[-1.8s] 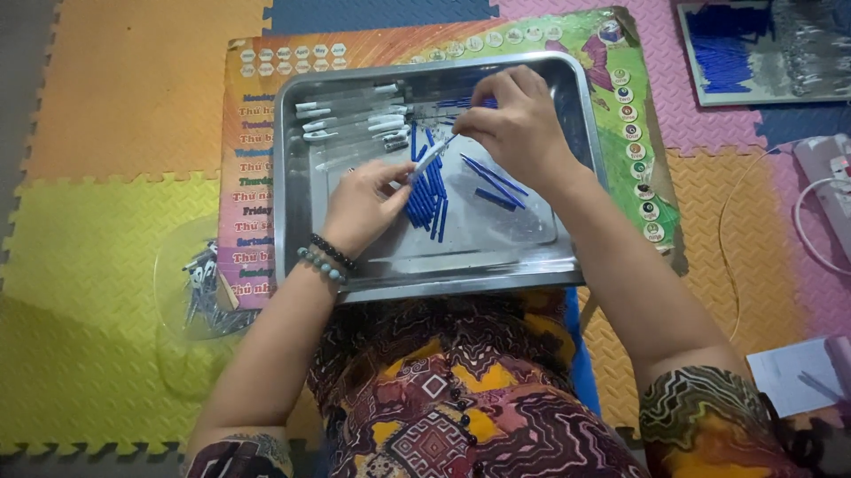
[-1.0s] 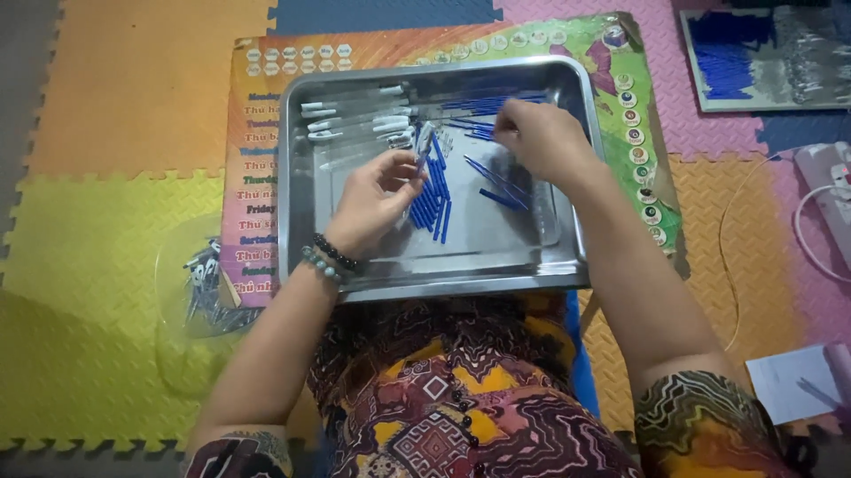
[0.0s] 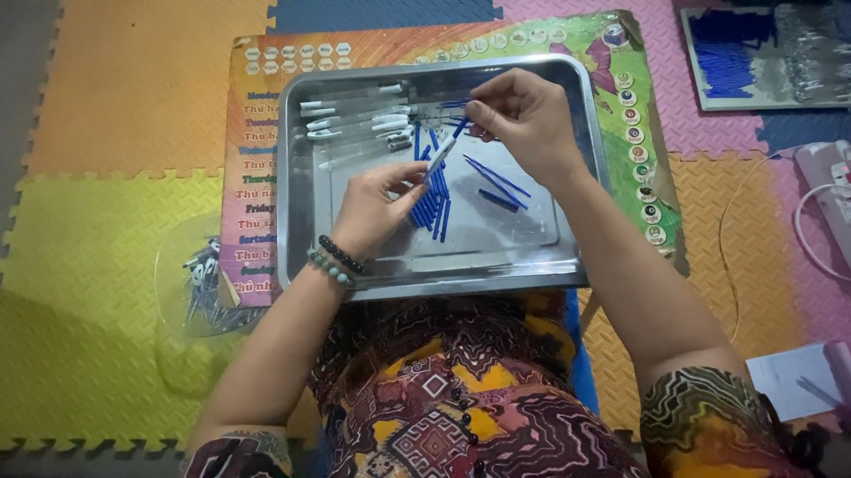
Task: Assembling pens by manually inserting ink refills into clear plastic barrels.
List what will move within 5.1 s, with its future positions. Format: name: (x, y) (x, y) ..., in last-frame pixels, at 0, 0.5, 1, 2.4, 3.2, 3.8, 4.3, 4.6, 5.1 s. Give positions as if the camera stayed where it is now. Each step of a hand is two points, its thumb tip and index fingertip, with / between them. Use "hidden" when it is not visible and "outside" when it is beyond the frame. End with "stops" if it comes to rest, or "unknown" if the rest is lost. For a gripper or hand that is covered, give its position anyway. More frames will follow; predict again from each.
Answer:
clear pen barrel with white clip: (433, 163) (433, 161) (434, 162) (189, 170) hidden hidden hidden hidden hidden
left hand: (422, 192)/(428, 163) (421, 191)/(427, 164) (423, 193)/(427, 169) (201, 207)/(192, 187) (335, 140)/(343, 128) (393, 172)/(398, 159) (401, 176)/(408, 162) (405, 171)/(408, 162) (406, 180)/(405, 141)
right hand: (469, 113)/(474, 97) (464, 118)/(462, 115) (460, 131)/(462, 130) (463, 146)/(449, 140) (456, 138)/(459, 132) (458, 115)/(457, 107) (452, 124)/(450, 119) (454, 124)/(451, 119) (493, 176)/(500, 170)

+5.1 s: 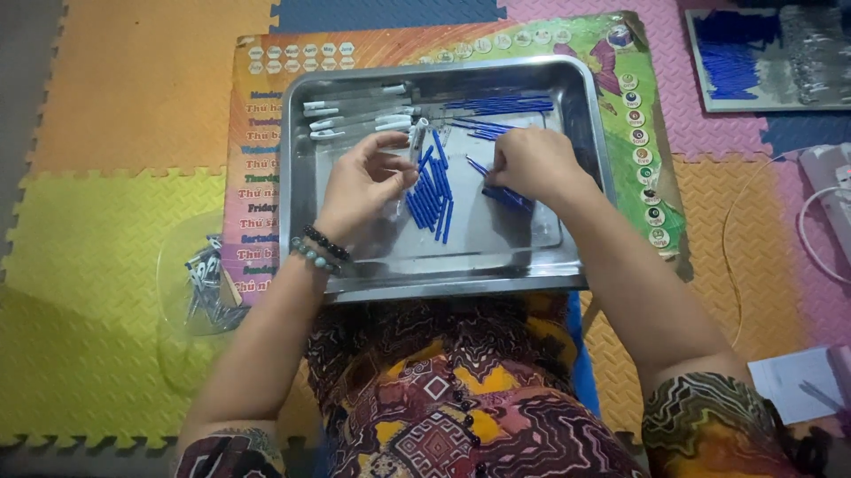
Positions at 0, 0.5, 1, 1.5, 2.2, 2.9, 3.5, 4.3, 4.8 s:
clear pen barrel with white clip: (414, 149) (413, 163) (426, 174) (410, 158) (421, 170) (433, 185) (405, 197) (389, 139) hidden
short blue pen plunger: (501, 200) (501, 200) (501, 200) (497, 201) (448, 118) (496, 79) (543, 41) (529, 44) (493, 113)
thin blue ink refill: hidden (465, 151) (457, 145) hidden hidden hidden (502, 99) (487, 106) (471, 215)
small bunch of blue ink refills: (499, 182) (495, 135) (500, 137) stops
left hand: (409, 181)/(408, 142) (411, 186)/(412, 160) (414, 198)/(425, 174) (412, 186)/(412, 164) (424, 186)/(425, 164) (432, 195)/(437, 181) (413, 180)/(422, 173) (387, 162)/(373, 113) (354, 145)/(352, 137)
right hand: (496, 178)/(503, 171) (482, 126)/(485, 121) (466, 127)/(470, 129) (506, 211)/(511, 196) (457, 132)/(460, 119) (454, 134)/(455, 118) (542, 60)/(552, 40) (527, 66)/(534, 44) (471, 168)/(461, 146)

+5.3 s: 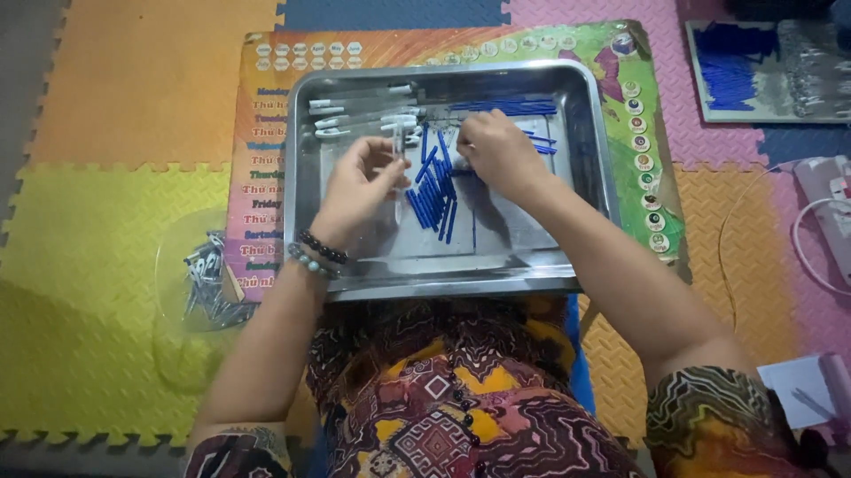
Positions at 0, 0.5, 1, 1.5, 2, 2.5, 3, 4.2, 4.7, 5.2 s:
clear pen barrel with white clip: (398, 154) (418, 179) (414, 178) (420, 186) (403, 174) (413, 190) (420, 196) (412, 173) (416, 169) (418, 167)
short blue pen plunger: (461, 173) (461, 173) (461, 173) (461, 173) (461, 173) (461, 173) (461, 173) (452, 145) (452, 137) (448, 147)
thin blue ink refill: (475, 215) (475, 215) (474, 219) (468, 204) (462, 187) (456, 141) (445, 160) hidden hidden hidden
left hand: (401, 161)/(395, 144) (425, 177)/(423, 163) (422, 173)/(417, 158) (428, 190)/(428, 173) (406, 170)/(403, 155) (421, 187)/(421, 171) (427, 197)/(431, 185) (412, 180)/(416, 161) (418, 174)/(420, 157) (416, 171)/(419, 156)
right hand: (460, 146)/(465, 143) (440, 137)/(438, 124) (484, 195)/(482, 189) (492, 103)/(494, 59) (477, 198)/(475, 188) (464, 138)/(461, 131) (450, 146)/(450, 153) (469, 142)/(466, 134) (465, 128)/(467, 119) (460, 144)/(455, 138)

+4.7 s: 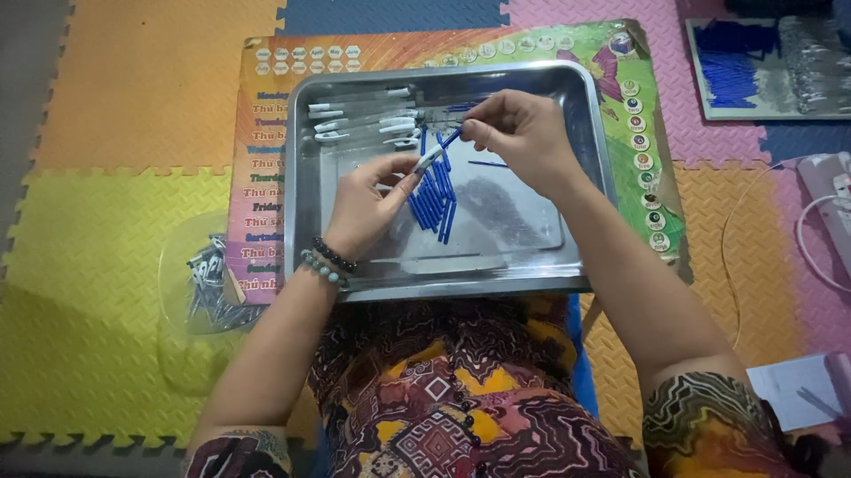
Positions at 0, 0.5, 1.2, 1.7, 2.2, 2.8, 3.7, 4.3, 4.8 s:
clear pen barrel with white clip: (416, 169) (418, 166) (420, 167) (423, 170) (206, 160) hidden hidden hidden hidden
clear pen barrel with white clip: hidden hidden hidden hidden hidden hidden (388, 139) (431, 147) (432, 154)
left hand: (418, 174)/(420, 157) (416, 171)/(419, 156) (421, 178)/(421, 163) (423, 180)/(423, 165) (216, 183)/(203, 162) (172, 227)/(171, 217) (372, 149)/(382, 144) (422, 154)/(426, 149) (425, 162)/(429, 156)
right hand: (465, 127)/(467, 119) (460, 143)/(455, 138) (456, 150)/(453, 152) (457, 146)/(453, 151) (471, 138)/(468, 134) (419, 215)/(413, 212) (462, 118)/(463, 113) (455, 123)/(463, 119) (455, 125)/(453, 119)

